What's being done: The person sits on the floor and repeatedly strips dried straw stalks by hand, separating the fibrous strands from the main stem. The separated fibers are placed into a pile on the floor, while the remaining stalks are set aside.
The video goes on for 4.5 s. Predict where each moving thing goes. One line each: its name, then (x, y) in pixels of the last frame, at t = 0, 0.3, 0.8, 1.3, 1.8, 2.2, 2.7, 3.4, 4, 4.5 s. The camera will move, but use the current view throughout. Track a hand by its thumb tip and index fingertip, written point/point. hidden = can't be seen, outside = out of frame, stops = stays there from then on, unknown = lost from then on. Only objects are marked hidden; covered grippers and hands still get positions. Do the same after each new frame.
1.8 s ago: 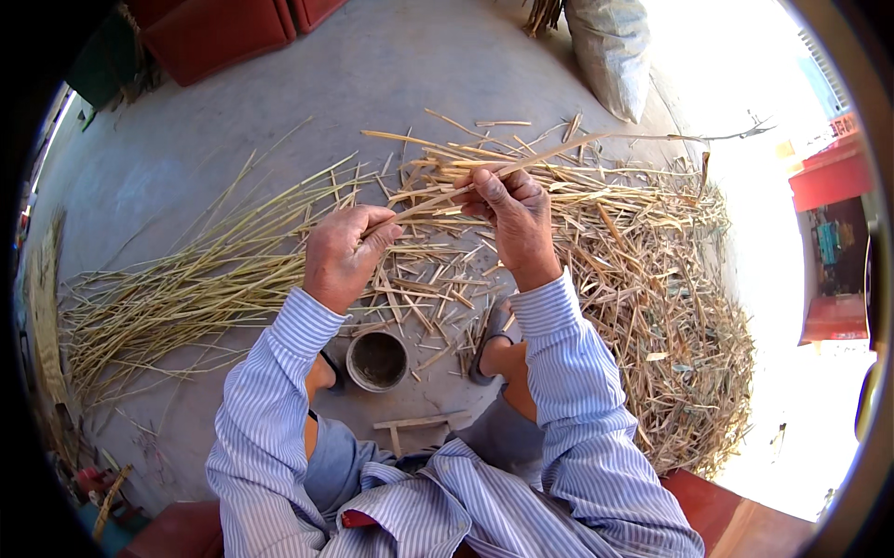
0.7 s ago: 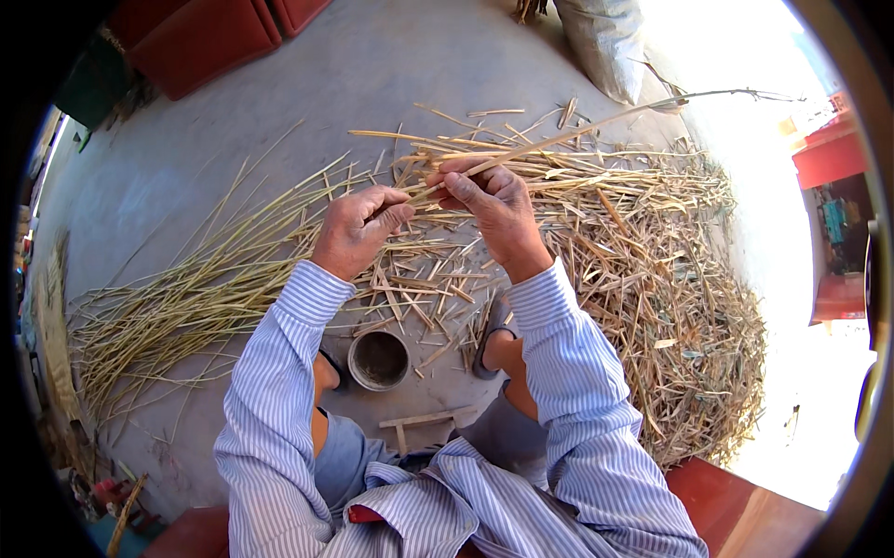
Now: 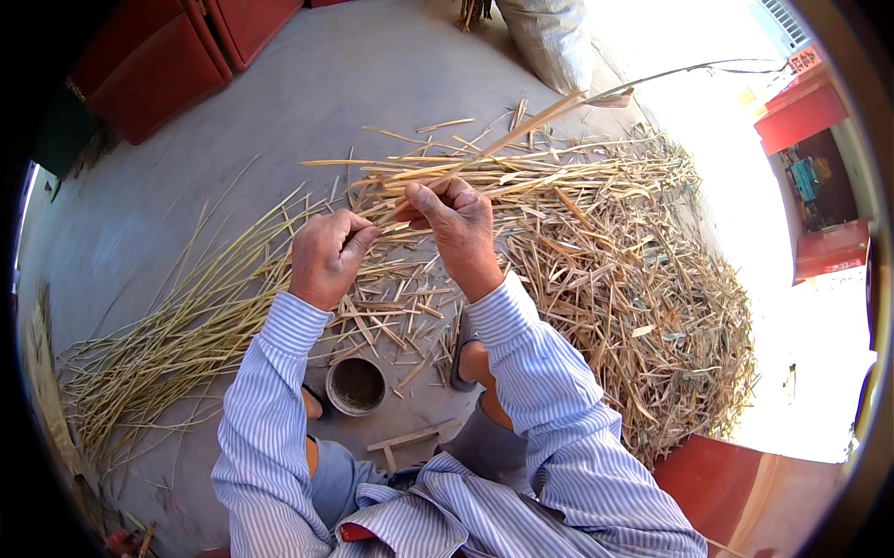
long dried straw stalk: (405, 208) (423, 218) (430, 220) (450, 213) (456, 222) (460, 227) (478, 235) (463, 265) (538, 255) (532, 259)
left hand: (373, 234)/(363, 231) (343, 244)/(333, 240) (371, 246)/(360, 240) (438, 228)/(426, 227) (443, 233)/(429, 230) (443, 249)/(433, 242) (465, 238)/(453, 230) (443, 222)/(428, 215) (499, 256)/(483, 251) (493, 280)/(479, 273)
right hand: (416, 183)/(413, 194) (552, 149)/(540, 158) (497, 163)/(483, 169) (471, 193)/(462, 190) (486, 184)/(482, 195) (536, 178)/(528, 186) (517, 205)/(501, 207) (565, 208)/(552, 203) (605, 209)/(590, 219) (598, 243)/(590, 227)

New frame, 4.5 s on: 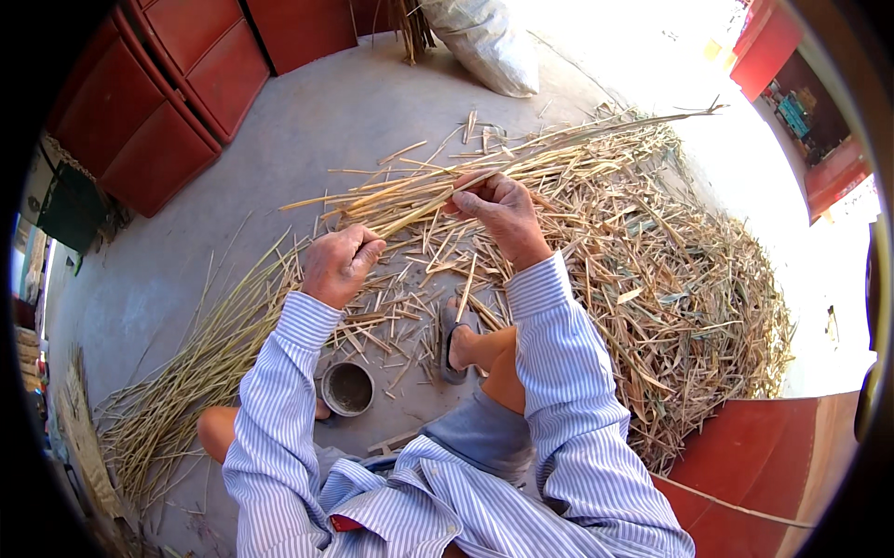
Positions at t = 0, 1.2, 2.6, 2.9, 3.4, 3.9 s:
long dried straw stalk: (408, 220) (423, 246) (275, 307) (275, 325) (320, 328) (176, 338)
left hand: (382, 245)/(373, 243) (391, 264)/(380, 263) (223, 355)/(216, 348) (207, 382)/(199, 380) (198, 423)/(184, 409) (131, 386)/(128, 379)
right hand: (459, 190)/(458, 181) (466, 225)/(473, 221) (595, 86)/(588, 86) (610, 143)/(606, 145) (602, 166)/(601, 170) (492, 178)/(489, 180)

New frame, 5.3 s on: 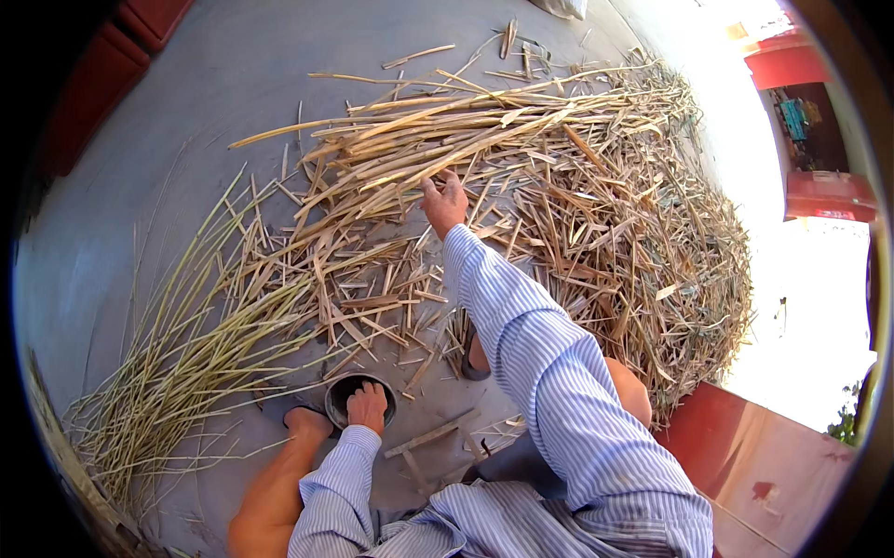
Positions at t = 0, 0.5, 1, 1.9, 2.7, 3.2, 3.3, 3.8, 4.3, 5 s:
long dried straw stalk: (447, 159) (449, 159) (479, 188) (450, 272) (419, 237) (378, 263) (382, 249) (538, 210) (504, 239) (515, 195)
pale dried leaf sheath strip: hidden hidden hidden hidden hidden hidden hidden hidden (622, 166) (656, 162)
left hand: (373, 409)/(370, 392) (374, 410)/(372, 402) (381, 341)/(374, 322) (310, 419)/(266, 407) unknown
right hand: (418, 183)/(430, 176) (423, 174)/(434, 174) (447, 178)/(448, 173) (535, 203)/(493, 203) (515, 184)/(483, 193) (584, 126)/(544, 145) (602, 127)/(564, 138) (618, 157)/(574, 132) (624, 153)/(576, 163) (634, 191)/(597, 193)

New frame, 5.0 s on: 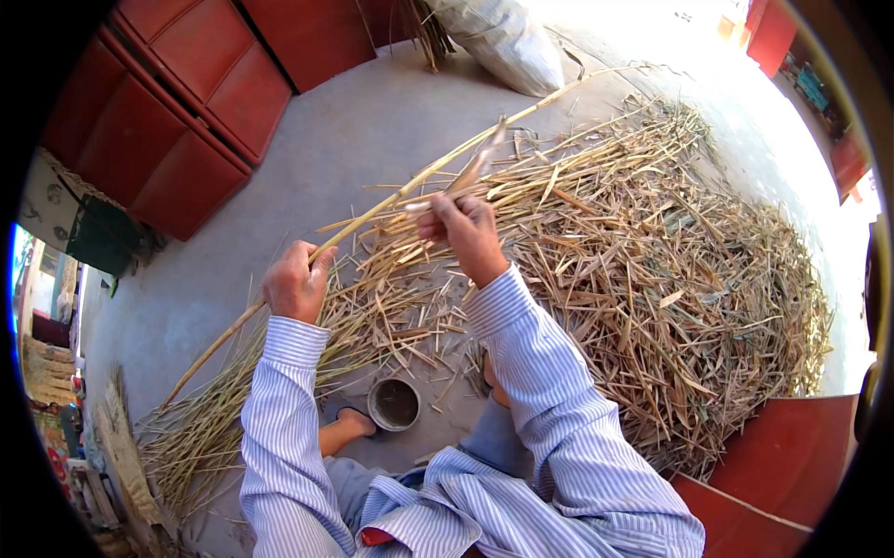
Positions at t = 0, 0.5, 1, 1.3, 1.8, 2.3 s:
long dried straw stalk: (384, 204) (383, 244) (363, 236) (356, 234) (340, 248) (343, 251)
left hand: (332, 251)/(313, 259) (258, 331)/(248, 338) (360, 253)/(343, 245) (343, 245)/(333, 258) (287, 281)/(280, 288) (328, 263)/(321, 268)
right hand: (456, 189)/(447, 198) (497, 154)/(491, 152) (389, 197)/(381, 206) (378, 202)/(373, 207) (485, 152)/(477, 156) (466, 161)/(455, 166)

